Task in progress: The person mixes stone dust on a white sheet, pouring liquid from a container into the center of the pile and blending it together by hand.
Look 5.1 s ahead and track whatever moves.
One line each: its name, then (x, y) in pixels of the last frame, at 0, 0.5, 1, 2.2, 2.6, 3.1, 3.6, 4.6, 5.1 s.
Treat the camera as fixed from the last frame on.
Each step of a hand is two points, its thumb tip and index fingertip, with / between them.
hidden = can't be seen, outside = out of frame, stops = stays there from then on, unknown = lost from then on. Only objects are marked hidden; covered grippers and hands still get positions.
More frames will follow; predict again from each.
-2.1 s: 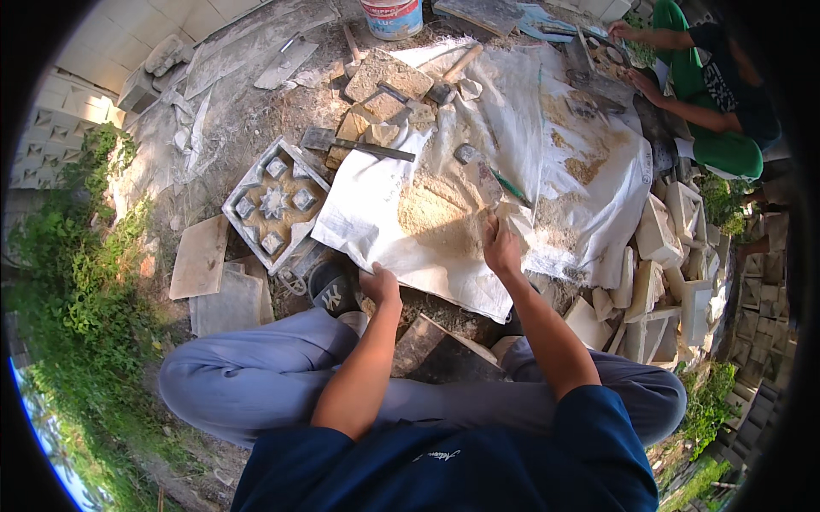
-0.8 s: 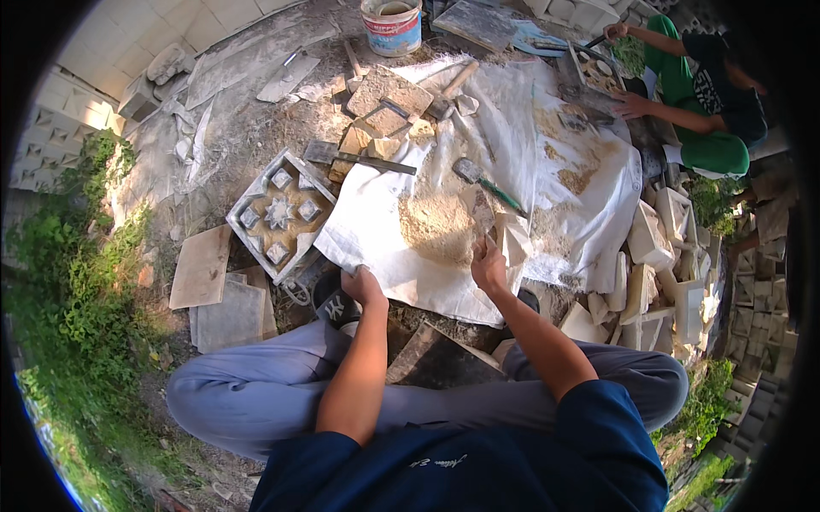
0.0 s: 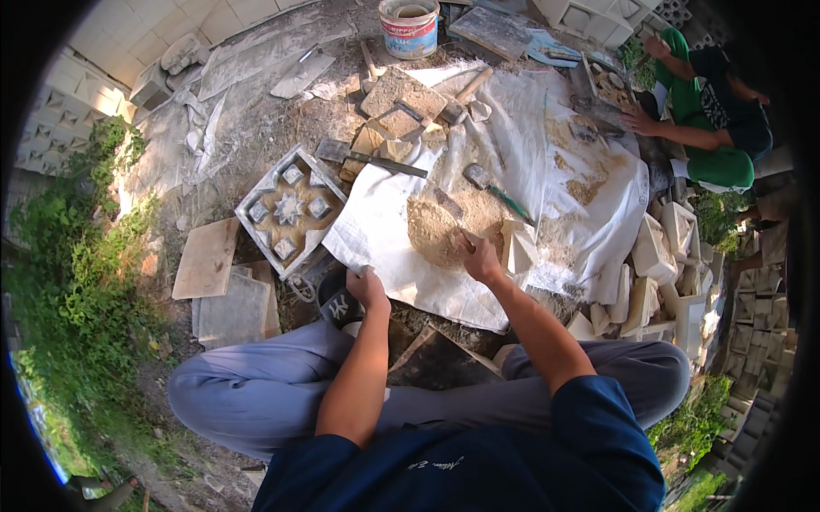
wooden-handled trowel: (459, 220) (507, 218) (498, 216) stops
translucent plastic jar: (410, 10) (410, 10) (410, 10) (410, 10) (410, 10) (410, 10) (410, 24) (415, 37) outside
red and blue labeled bucket: (410, 27) (410, 27) (410, 27) (411, 29) (448, 37) (443, 37) (414, 27) stops
left hand: (369, 266)/(363, 258) (372, 232)/(350, 217) (355, 112)/(336, 75) (343, 79)/(322, 63) (363, 73)/(343, 56) (365, 82)/(348, 65) (362, 84)/(349, 73) unknown
right hand: (462, 243)/(464, 229) (512, 233)/(515, 221) (510, 139)/(509, 136) (419, 46)/(426, 39) (454, 52)/(463, 46) (450, 61)/(457, 55) (421, 46)/(430, 47) (438, 36)/(426, 29) (445, 2)/outside

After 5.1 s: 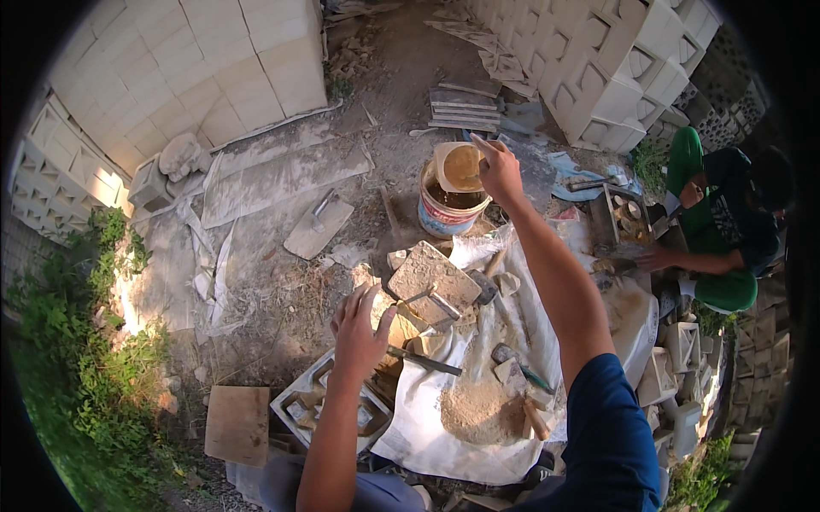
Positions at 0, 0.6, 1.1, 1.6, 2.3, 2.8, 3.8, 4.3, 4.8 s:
translucent plastic jar: (460, 168) (460, 163) (463, 164) (468, 151) (454, 170) (463, 170) (468, 175) (475, 187) (469, 187)
right hand: (487, 161)/(472, 135) (488, 157)/(469, 123) (494, 153)/(487, 131) (494, 151)/(499, 140) (483, 169)/(473, 140) (488, 161)/(470, 136) (495, 179)/(501, 161) (497, 195)/(502, 180) (484, 206)/(495, 195)

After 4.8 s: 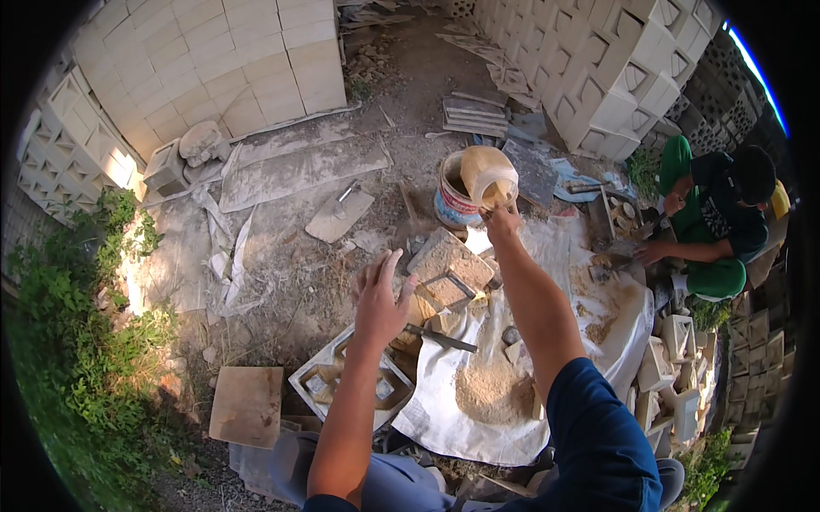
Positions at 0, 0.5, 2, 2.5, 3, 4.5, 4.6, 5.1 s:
translucent plastic jar: (488, 177) (503, 147) (609, 312) (601, 417) (621, 401) (639, 400) (633, 404) (644, 401)
left hand: (415, 278)/(399, 252) (421, 274)/(404, 246) (412, 290)/(389, 259) (406, 297)/(383, 265) (408, 295)/(385, 264) (408, 284)/(385, 257) stops
right hand: (496, 200)/(506, 191) (512, 174)/(519, 164) (658, 343)/(649, 311) (652, 432)/(646, 401) (675, 423)/(671, 384) (707, 412)/(709, 372) (700, 416)/(701, 375) (716, 412)/(716, 372)

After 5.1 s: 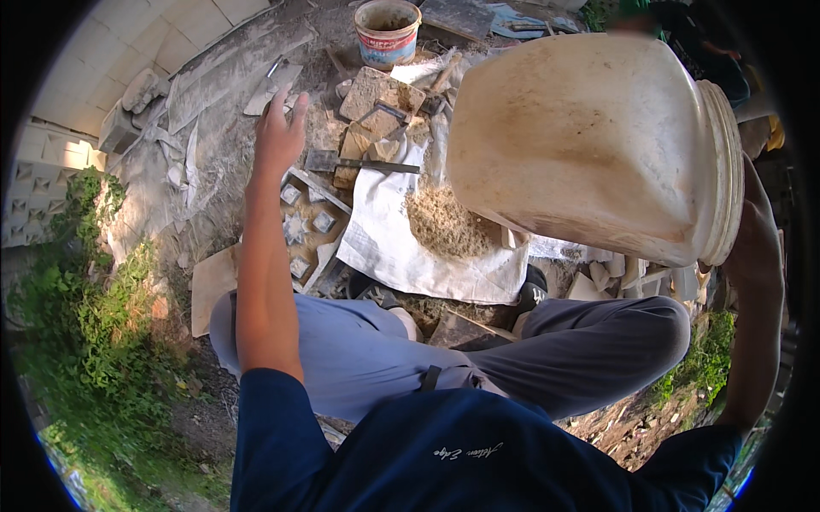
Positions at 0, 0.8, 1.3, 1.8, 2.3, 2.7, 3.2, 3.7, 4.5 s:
translucent plastic jar: (592, 148) (580, 114) (492, 190) (489, 148) (496, 157) (485, 147) (489, 155) (460, 91) outside
left hand: (305, 95)/(288, 84) (309, 94)/(291, 84) (318, 90)/(302, 81) (316, 87)/(301, 81) (316, 85)/(298, 77) (316, 84)/(299, 76) (315, 82)/(299, 75) (318, 85)/(304, 79) (312, 111)/(299, 105)
right hand: (708, 158)/(690, 120) (728, 137)/(711, 103) (568, 179)/(562, 157) (579, 135)/(574, 113) (595, 136)/(587, 99) (586, 130)/(578, 98) (586, 133)/(572, 100) (566, 92)/(554, 64) outside

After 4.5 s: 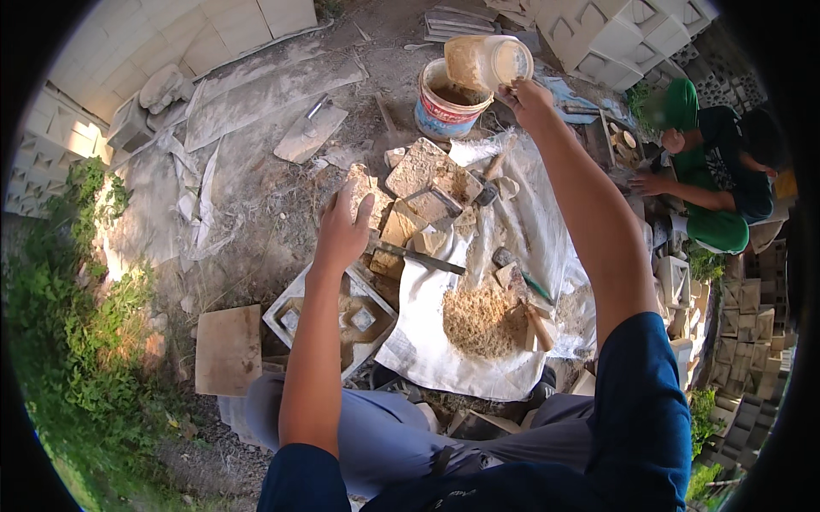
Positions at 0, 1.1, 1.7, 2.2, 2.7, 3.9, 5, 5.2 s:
wooden-handled trowel: hidden (513, 295) (535, 273) (525, 270) (544, 257) (491, 332) (493, 320) (487, 328)
translucent plastic jar: (487, 64) (472, 98) stops
left hand: (372, 197)/(353, 179) (467, 275)/(458, 248) (455, 301)/(443, 290) (440, 290)/(431, 283) (441, 332)/(438, 311) (417, 335)/(413, 333) stops
right hand: (513, 79)/(509, 77) (530, 305)/(538, 304) (528, 314)/(532, 315) (531, 295)/(533, 302) (549, 281)/(557, 275) (492, 350)/(493, 345) (503, 333)/(504, 333) (496, 336)/(496, 336)

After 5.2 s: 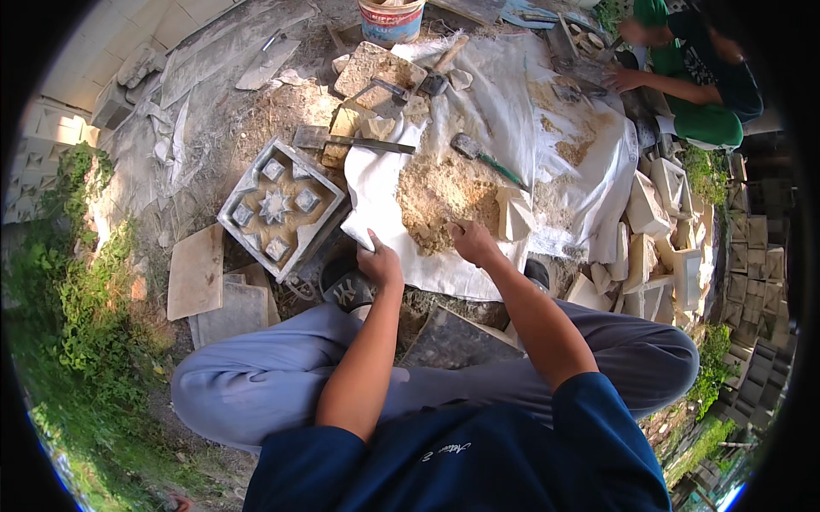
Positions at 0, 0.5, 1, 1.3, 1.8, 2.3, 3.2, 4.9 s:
wooden-handled trowel: (448, 218) (459, 203) (466, 214) (483, 231) (481, 223) (488, 204) (471, 240) (459, 196)
left hand: (366, 228)/(366, 231) (366, 231)/(365, 234) (374, 225)/(373, 224) (384, 236)/(379, 236) (386, 244)/(380, 243) (385, 236)/(381, 232) (393, 255)/(388, 256) (369, 223)/(369, 221)
right hand: (459, 224)/(462, 227) (468, 214)/(471, 231) (473, 221)/(475, 224) (471, 255)/(476, 255) (472, 243)/(475, 244) (477, 218)/(480, 214) (484, 258)/(484, 251) (460, 210)/(463, 211)

